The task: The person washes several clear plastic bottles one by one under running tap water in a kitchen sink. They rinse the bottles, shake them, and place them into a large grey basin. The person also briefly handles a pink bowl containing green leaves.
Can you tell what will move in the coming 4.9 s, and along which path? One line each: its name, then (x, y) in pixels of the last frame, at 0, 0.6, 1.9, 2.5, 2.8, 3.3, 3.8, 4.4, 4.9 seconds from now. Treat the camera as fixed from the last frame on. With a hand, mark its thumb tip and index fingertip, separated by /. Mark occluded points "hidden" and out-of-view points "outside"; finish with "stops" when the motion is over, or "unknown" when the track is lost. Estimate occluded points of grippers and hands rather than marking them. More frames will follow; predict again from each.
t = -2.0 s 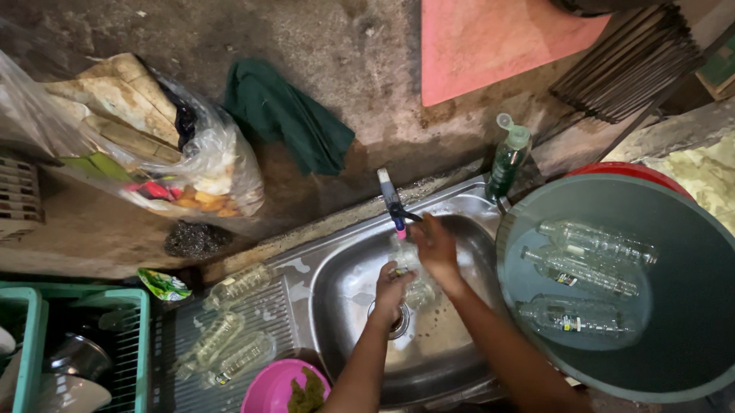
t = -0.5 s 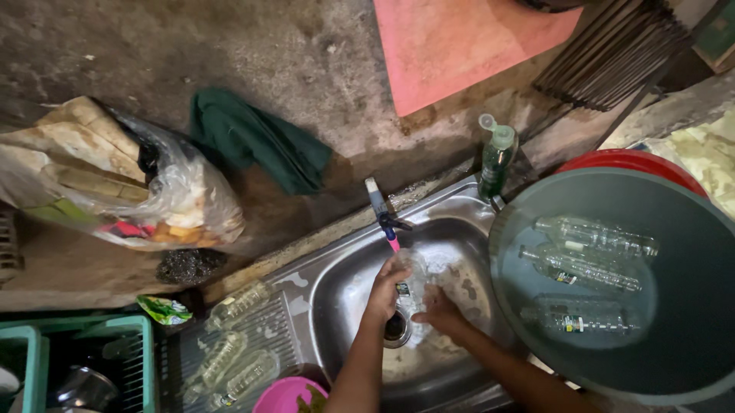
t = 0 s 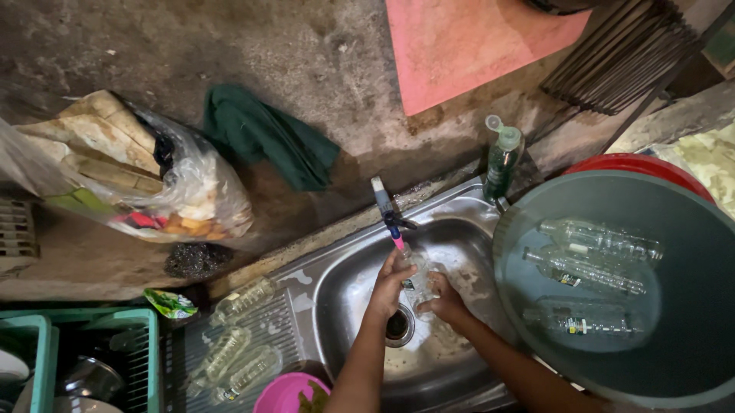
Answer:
clear plastic bottle: (417, 281) (414, 280) (377, 279) (357, 318) (359, 302) (363, 300) (380, 295) (564, 234) (562, 250)
left hand: (415, 269)/(404, 246) (421, 282)/(406, 259) (366, 323)/(337, 281) (322, 327)/(353, 310) (339, 334)/(299, 306) (375, 356)/(312, 326) (399, 339)/(340, 311) (520, 351)/(511, 297) (520, 341)/(507, 295)
right hand: (419, 309)/(429, 275) (419, 249)/(429, 233) (413, 243)/(409, 261) (370, 299)/(373, 279) (410, 278)/(396, 275) (406, 291)/(393, 291) (416, 295)/(405, 296) (657, 235)/(645, 232) (589, 239)/(620, 224)

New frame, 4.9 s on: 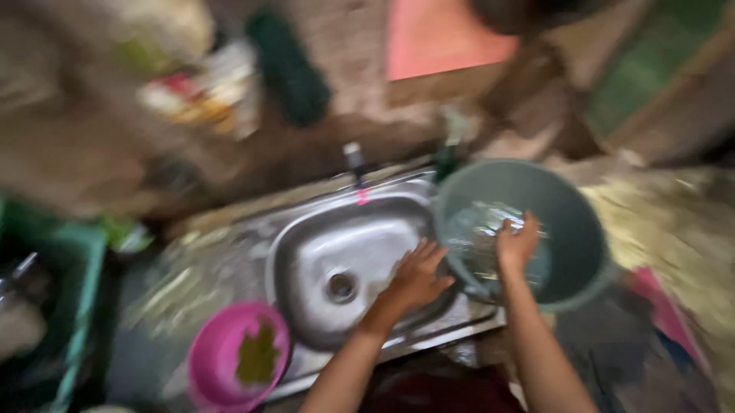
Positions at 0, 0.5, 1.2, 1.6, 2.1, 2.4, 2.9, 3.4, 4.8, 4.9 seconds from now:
clear plastic bottle: (488, 227) hidden hidden hidden (481, 254) stops
clear plastic bottle: (189, 307) (189, 307) (189, 324) (229, 292) (358, 247) (362, 247) (361, 244) (369, 245) (367, 255) (366, 256)
black tap handle: (367, 169) (367, 169) (367, 169) (367, 169) (361, 184) (360, 192) (366, 198) (366, 198) (366, 192) (366, 192)
left hand: (450, 282)/(444, 248) (276, 281)/(265, 275) (193, 311)/(150, 352) (221, 282)/(227, 278) (365, 270)/(341, 241) (369, 271)/(345, 241) (351, 233)/(360, 243) (368, 230)/(368, 233) (376, 254)/(364, 232) (376, 254)/(364, 231)
right hand: (507, 219)/(529, 209) (323, 274)/(321, 261) (282, 288)/(281, 277) (313, 226)/(310, 215) (364, 188)/(367, 176) (367, 206)/(367, 209) (359, 244)/(366, 227) (371, 264)/(389, 234) (374, 196)/(375, 188) (375, 194)/(375, 185)

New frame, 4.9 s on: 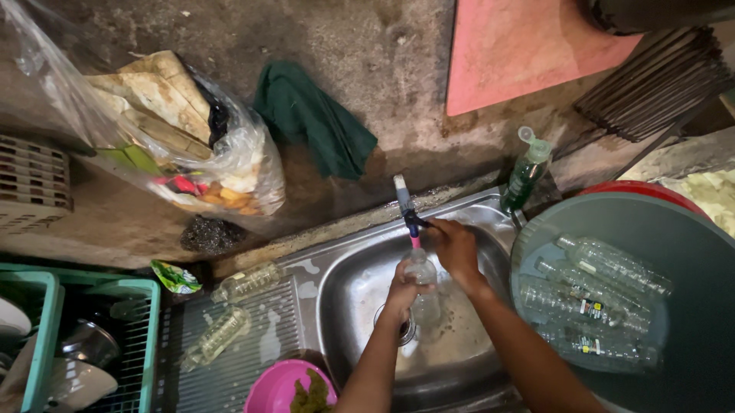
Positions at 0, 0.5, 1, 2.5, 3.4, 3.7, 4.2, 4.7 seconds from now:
clear plastic bottle: (421, 287) (426, 294) (415, 289) (406, 271) (418, 281) (417, 281) (422, 291) (429, 280)
black tap handle: (420, 223) (424, 216) (426, 216) (421, 223) (417, 225) (420, 221) (423, 204) (423, 204)
left hand: (433, 289)/(419, 259) (413, 269)/(426, 272) (403, 261)/(424, 270) (387, 257)/(398, 266) (434, 301)/(408, 273) (432, 304)/(409, 274) (413, 274)/(424, 278) (410, 264)/(429, 269)
right hand: (431, 229)/(431, 218) (436, 251)/(432, 242) (430, 222)/(436, 203) (413, 257)/(420, 253) (424, 232)/(424, 221) (435, 221)/(435, 219) (429, 263)/(430, 262) (444, 268)/(438, 260)

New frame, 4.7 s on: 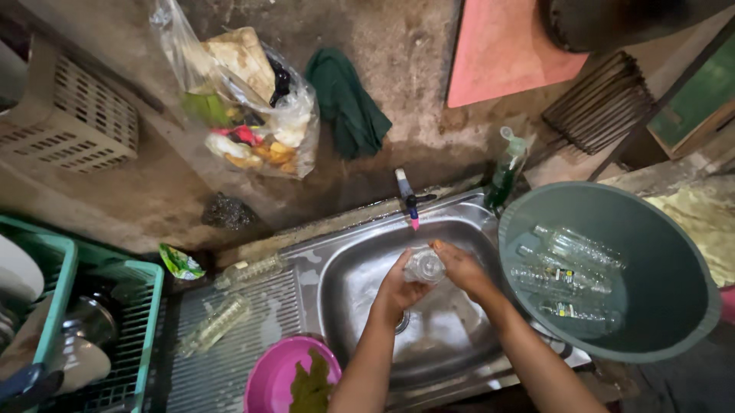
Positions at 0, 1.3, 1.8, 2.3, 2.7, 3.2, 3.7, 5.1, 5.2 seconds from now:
clear plastic bottle: (424, 266) (559, 237) (557, 240) (565, 217) stops
clear plastic bottle: (217, 324) (217, 324) (217, 324) (217, 324) (217, 324) (217, 324) (210, 321) (425, 263) (422, 266)
clear plastic bottle: (249, 271) (249, 271) (249, 271) (249, 271) (249, 271) (249, 271) (247, 274) (434, 324) (434, 324)
left hand: (408, 250)/(424, 256) (449, 259)/(453, 255) (484, 277)/(481, 267) (391, 260)/(386, 254) (307, 285)/(309, 282) (262, 290)/(259, 292) (238, 300)/(215, 315) (433, 267)/(415, 260) (435, 271)/(411, 256)
right hand: (438, 250)/(432, 246) (589, 237)/(624, 211) (585, 250)/(625, 239) (405, 274)/(405, 244) (333, 315)/(324, 284) (282, 289)/(278, 271) (269, 288)/(253, 259) (435, 255)/(444, 225) (434, 224)/(438, 201)

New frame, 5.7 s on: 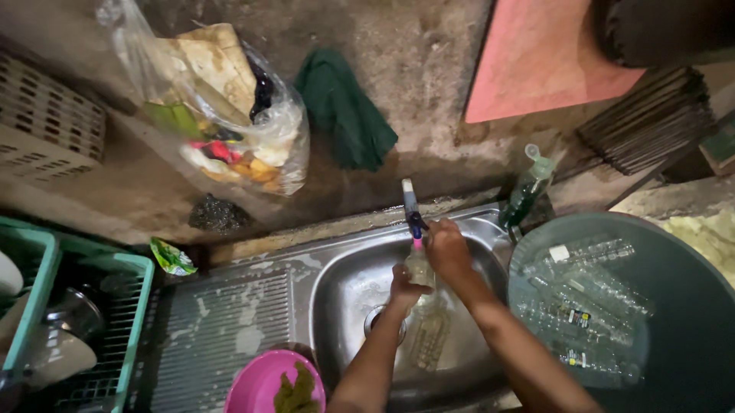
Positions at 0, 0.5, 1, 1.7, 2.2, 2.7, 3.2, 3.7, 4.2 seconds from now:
left hand: (434, 289)/(408, 265) (396, 257)/(414, 266) (417, 250)/(429, 256) (436, 285)/(421, 258) (392, 260)/(419, 279) (432, 276)/(428, 270) (434, 290)/(420, 259) stops
right hand: (432, 234)/(430, 224) (415, 261)/(424, 252) (426, 298)/(437, 274) (427, 299)/(439, 270) (409, 266)/(424, 256) (432, 308)/(444, 277) (442, 254)/(443, 242) (439, 228)/(440, 221) (448, 215)/(448, 211)

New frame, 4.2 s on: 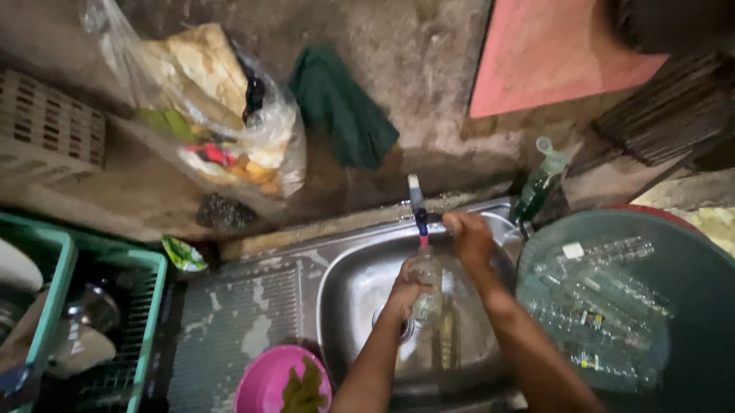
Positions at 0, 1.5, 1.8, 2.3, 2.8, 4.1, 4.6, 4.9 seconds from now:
clear plastic bottle: (426, 285) (380, 317) (376, 298) (377, 302) (390, 300) (437, 285) (431, 277) (430, 282)
black tap handle: (433, 217) (433, 217) (433, 217) (433, 217) (433, 217) (426, 226) (427, 224) (426, 231)
left hand: (435, 290)/(424, 259) (338, 313)/(370, 303) (363, 316)/(330, 287) (381, 329)/(346, 293) (384, 338)/(351, 297) (419, 263)/(432, 262) (436, 283)/(429, 269) (439, 306)/(419, 274)
right hand: (449, 218)/(450, 214) (403, 282)/(405, 266) (423, 282)/(411, 278) (413, 291)/(402, 290) (425, 280)/(417, 276) (438, 231)/(440, 231) stops

